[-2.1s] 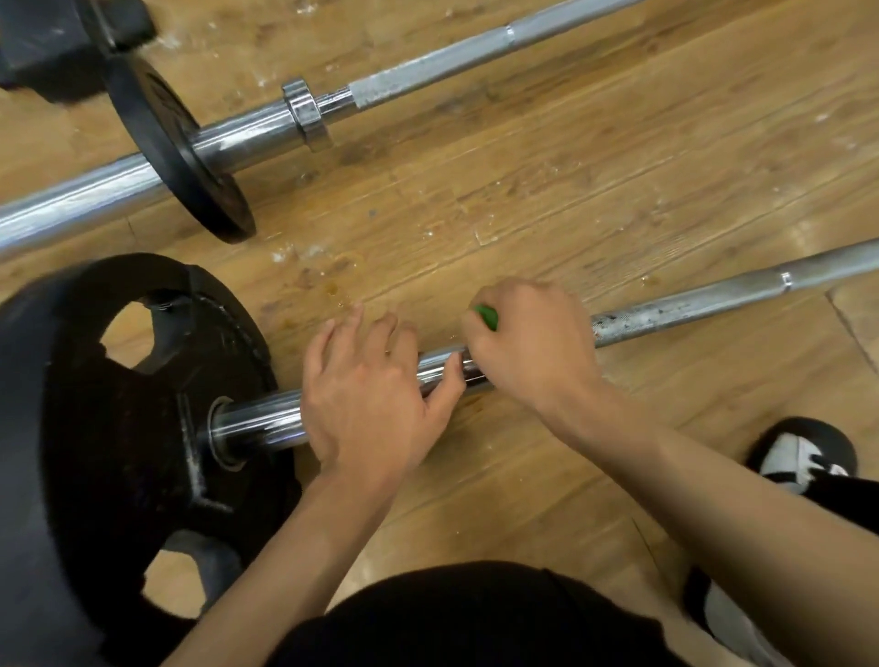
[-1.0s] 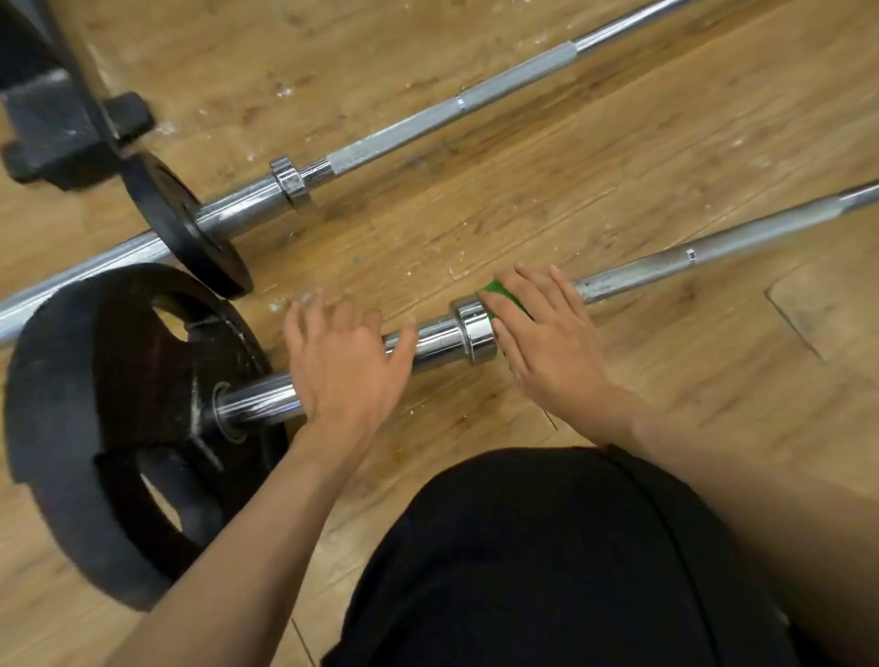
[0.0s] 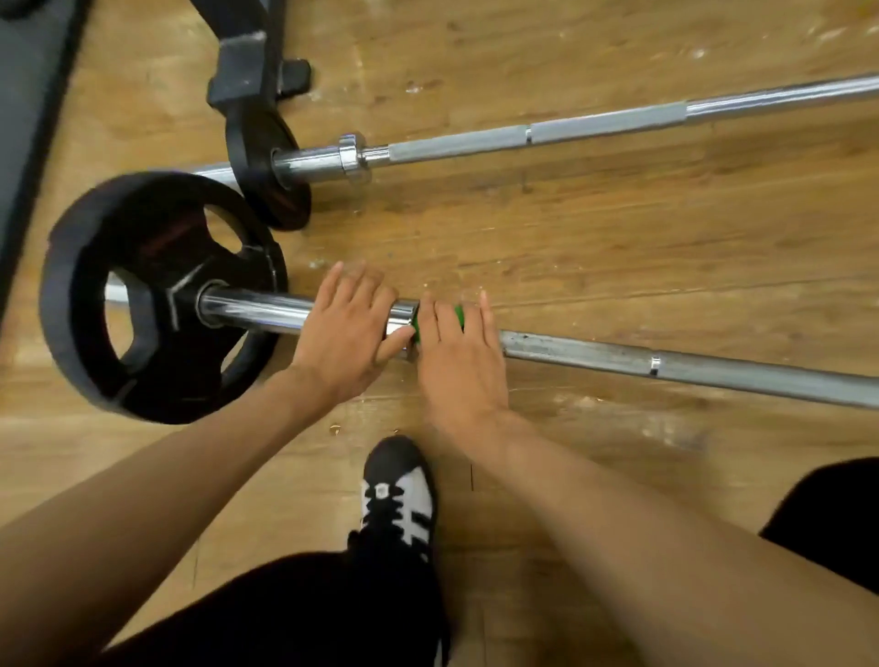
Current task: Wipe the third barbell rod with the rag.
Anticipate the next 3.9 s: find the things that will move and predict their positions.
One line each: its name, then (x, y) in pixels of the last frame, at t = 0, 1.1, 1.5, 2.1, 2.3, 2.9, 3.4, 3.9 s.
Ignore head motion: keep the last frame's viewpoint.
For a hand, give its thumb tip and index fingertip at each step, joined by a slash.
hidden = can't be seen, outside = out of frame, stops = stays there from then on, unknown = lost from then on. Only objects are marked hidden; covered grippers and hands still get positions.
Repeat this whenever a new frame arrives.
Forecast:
green rag: (445, 320) (540, 337) (456, 324) (494, 345) (620, 370) (549, 349) (467, 314) (661, 340)
steel barbell with large black plate: (460, 338) (448, 325) (442, 326) (456, 345) (465, 356) (471, 345) (462, 336) (470, 329)
left hand: (412, 321)/(377, 306) (407, 295)/(409, 289) (402, 297)/(411, 286) (415, 328)/(411, 305) (420, 338)/(412, 311) (436, 308)/(426, 316) (426, 286)/(423, 304) (442, 315)/(430, 285)
right hand: (425, 345)/(433, 295) (551, 349)/(543, 295) (460, 325)/(465, 288) (496, 340)/(505, 331) (634, 363)/(642, 358) (547, 352)/(556, 337) (442, 322)/(457, 303) (643, 336)/(650, 337)

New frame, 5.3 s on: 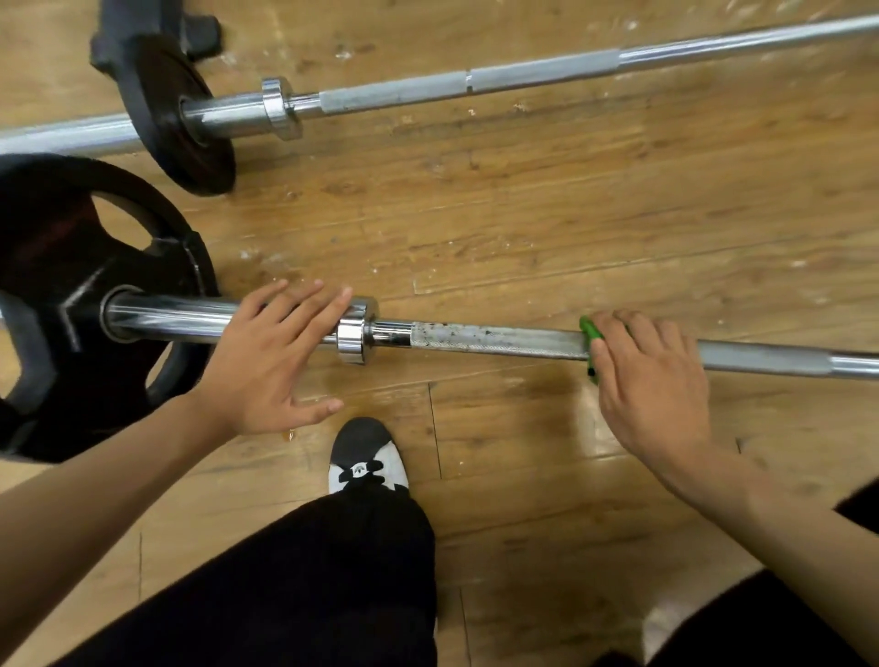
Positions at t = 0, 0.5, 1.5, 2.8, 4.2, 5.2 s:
green rag: (593, 342) (379, 362) (514, 364) (516, 285) (583, 244) (547, 254)
steel barbell with large black plate: (426, 336) (411, 370) (431, 374) (424, 284) (428, 248) (439, 253)
left hand: (349, 391)/(346, 288) (336, 418)/(342, 334) (372, 360)/(350, 308) (371, 241)/(357, 211) (382, 211)/(363, 193) (381, 215)/(355, 190)
right hand: (604, 334)/(607, 322) (387, 369)/(389, 334) (519, 363)/(527, 368) (522, 300)/(536, 247) (547, 229)/(552, 245) (544, 250)/(558, 241)

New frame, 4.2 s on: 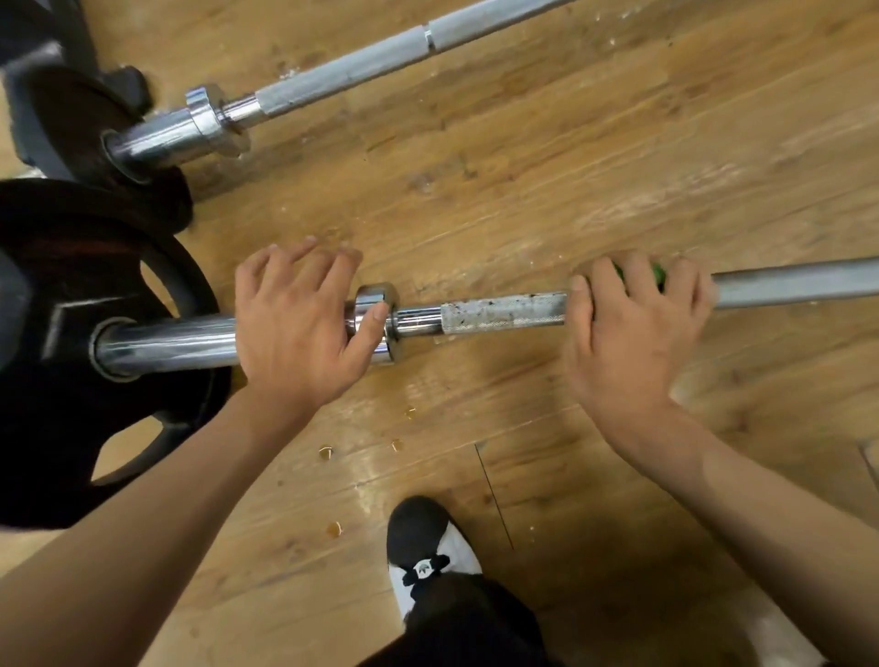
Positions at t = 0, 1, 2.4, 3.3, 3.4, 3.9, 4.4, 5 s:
green rag: (646, 276) (599, 295) (614, 484) (453, 386) (526, 364) (434, 291) (659, 238) (573, 247)
steel barbell with large black plate: (446, 318) (461, 322) (475, 515) (457, 392) (458, 372) (440, 307) (458, 271) (470, 257)
left hand: (382, 291)/(352, 260) (381, 297)/(342, 261) (408, 535)/(379, 442) (396, 378)/(369, 315) (395, 356)/(369, 301) (389, 267)/(359, 236) (393, 231)/(353, 178) (402, 234)/(357, 172)
right hand: (595, 268)/(600, 278) (597, 298)/(607, 271) (570, 502)/(577, 477) (440, 411)/(447, 361) (518, 374)/(528, 332) (386, 348)/(410, 268) (565, 268)/(631, 224) (550, 287)/(573, 219)

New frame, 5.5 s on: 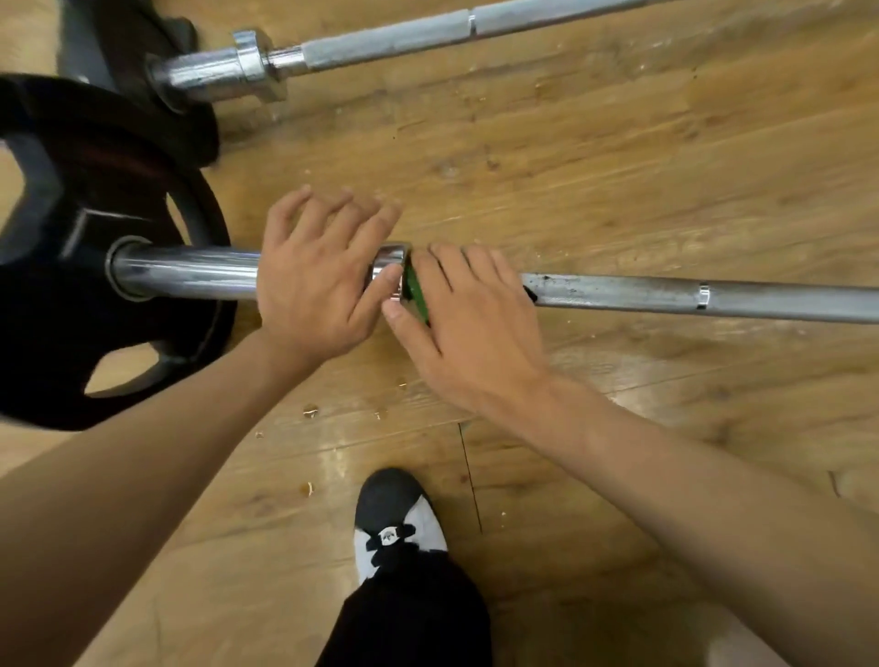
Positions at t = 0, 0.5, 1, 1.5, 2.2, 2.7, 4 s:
green rag: (418, 286) (569, 387) (647, 462) (641, 443) (624, 339) (576, 277) (701, 253)
steel barbell with large black plate: (446, 285) (458, 384) (461, 459) (467, 451) (464, 336) (482, 272) (597, 232)
left hand: (401, 255)/(388, 198) (395, 381)/(375, 308) (391, 473)/(379, 393) (394, 464)/(380, 384) (402, 311)/(385, 266) (404, 220)/(392, 213) (572, 270)/(587, 209)
right hand: (393, 295)/(425, 263) (547, 375)/(576, 378) (631, 463)/(657, 448) (644, 448)/(648, 449) (618, 359)/(629, 314) (554, 298)/(582, 250) (661, 304)/(700, 231)

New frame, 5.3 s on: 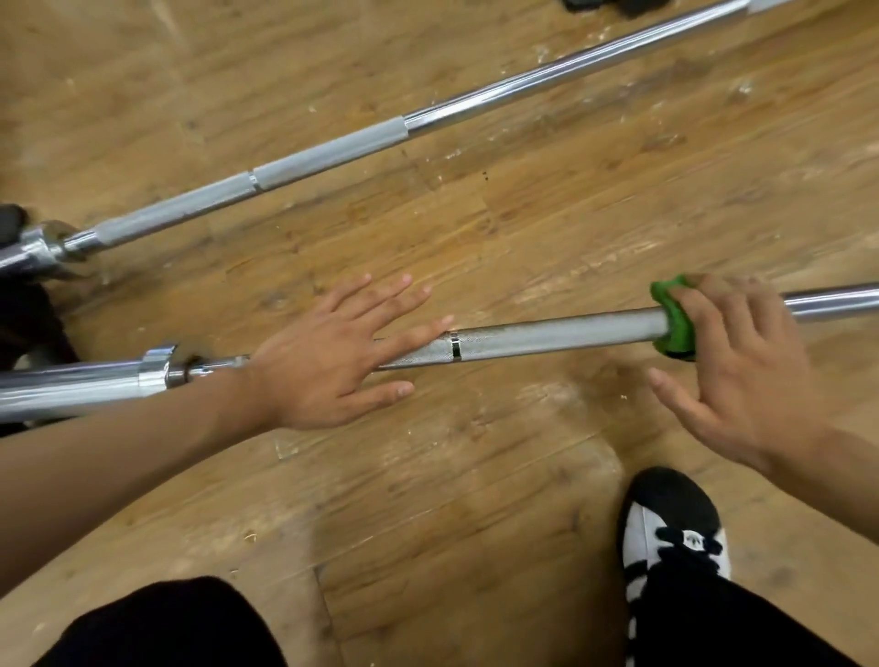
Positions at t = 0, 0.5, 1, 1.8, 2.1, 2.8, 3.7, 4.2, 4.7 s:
green rag: (676, 318) (556, 355) (478, 396) (712, 468) (506, 497) (490, 426) (616, 341) (502, 336) (463, 322)
steel barbell with large black plate: (460, 345) (462, 370) (449, 405) (470, 501) (464, 506) (445, 448) (459, 360) (456, 346) (441, 332)
left hand: (411, 377)/(442, 311) (401, 357)/(404, 307) (410, 376)/(395, 334) (423, 486)/(401, 415) (424, 489)/(403, 419) (423, 427)/(407, 366) (417, 345)/(410, 295) (420, 336)/(407, 288) (415, 320)/(401, 277)
right hand: (646, 349)/(688, 296) (540, 379)/(557, 330) (438, 444)/(454, 372) (695, 473)/(708, 453) (460, 535)/(492, 461) (437, 477)/(464, 412) (609, 346)/(612, 325) (490, 362)/(502, 316) (423, 353)/(450, 302)

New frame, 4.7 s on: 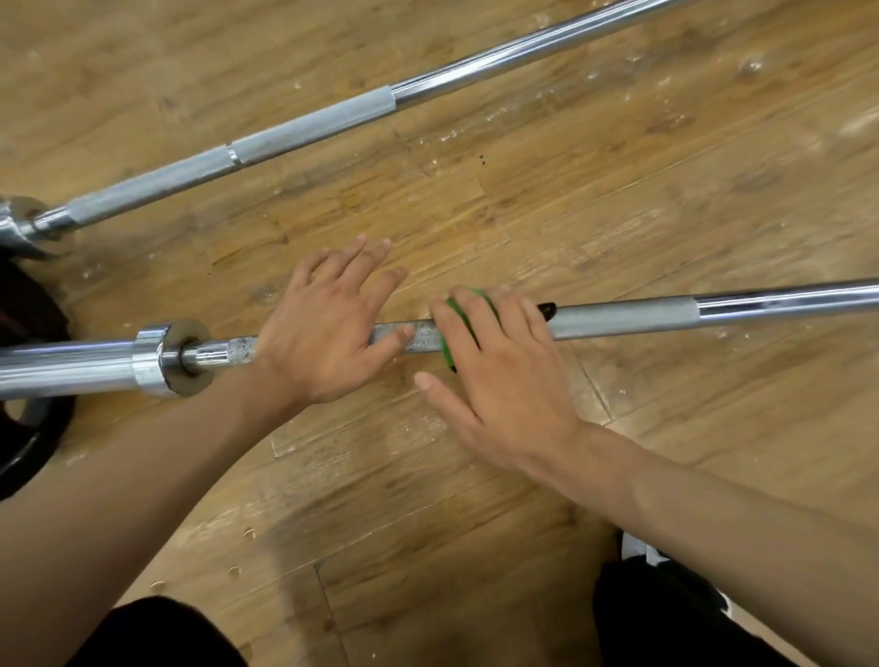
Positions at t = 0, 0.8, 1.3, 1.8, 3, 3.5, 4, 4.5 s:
green rag: (461, 325) (492, 331) (522, 393) (659, 467) (684, 523) (727, 428) (860, 354) outside
steel barbell with large black plate: (439, 334) (456, 340) (462, 403) (468, 478) (482, 542) (546, 450) (636, 380) (670, 336)
left hand: (412, 322)/(397, 274) (418, 331)/(392, 294) (424, 405)/(405, 347) (432, 488)/(418, 406) (424, 547)/(464, 470) (535, 488)/(537, 376) (625, 380)/(593, 285) (615, 330)/(576, 259)
right hand: (421, 360)/(448, 302) (447, 388)/(479, 311) (458, 453)/(511, 382) (617, 492)/(652, 437) (651, 583)/(668, 477) (705, 454)/(716, 392) (856, 370)/(853, 328) outside

